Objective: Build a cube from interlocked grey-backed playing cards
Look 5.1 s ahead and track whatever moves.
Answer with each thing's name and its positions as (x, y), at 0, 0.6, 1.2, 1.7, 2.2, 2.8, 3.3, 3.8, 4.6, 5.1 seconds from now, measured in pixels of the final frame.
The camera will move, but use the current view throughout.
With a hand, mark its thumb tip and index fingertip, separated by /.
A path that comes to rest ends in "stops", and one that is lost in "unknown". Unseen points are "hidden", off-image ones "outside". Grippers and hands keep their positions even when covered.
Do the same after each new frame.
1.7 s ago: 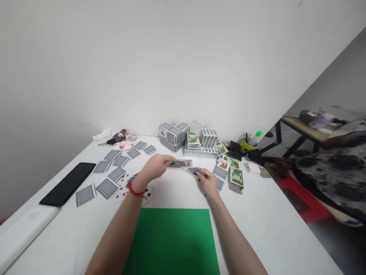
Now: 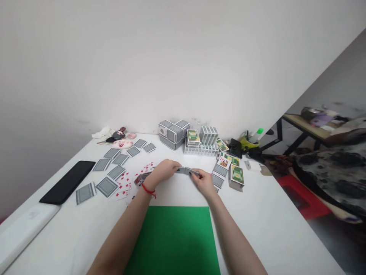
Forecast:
strip of interlocked grey-backed cards: (178, 170) (167, 168) (165, 178) (167, 179) (167, 184) (170, 188) (173, 190) (172, 183) (169, 183) (169, 180)
grey-backed playing card: (188, 171) (188, 169) (189, 170) (187, 169) (186, 169) (184, 172) (181, 173) (171, 170) (170, 168) (175, 166)
left hand: (177, 168)/(182, 169) (161, 167)/(163, 169) (179, 168)/(185, 164) (178, 166)/(185, 162) (175, 173)/(183, 164) (175, 170)/(183, 166) (176, 164)/(182, 169) (167, 159)/(172, 166) (169, 171)/(173, 168) (167, 168)/(177, 160)
right hand: (192, 174)/(190, 172) (195, 174)/(192, 172) (195, 172)/(191, 168) (191, 174)/(188, 167) (192, 174)/(190, 167) (188, 178)/(186, 173) (183, 178)/(186, 173) (180, 192)/(180, 189) (181, 190)/(179, 190) (181, 188)/(180, 187)

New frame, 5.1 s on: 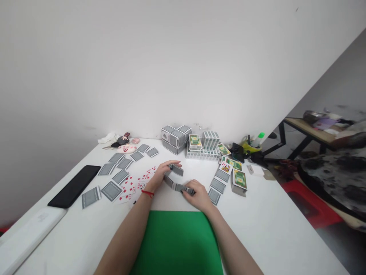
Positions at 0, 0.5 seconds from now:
right hand: (184, 192)/(183, 192) (179, 198)/(184, 202)

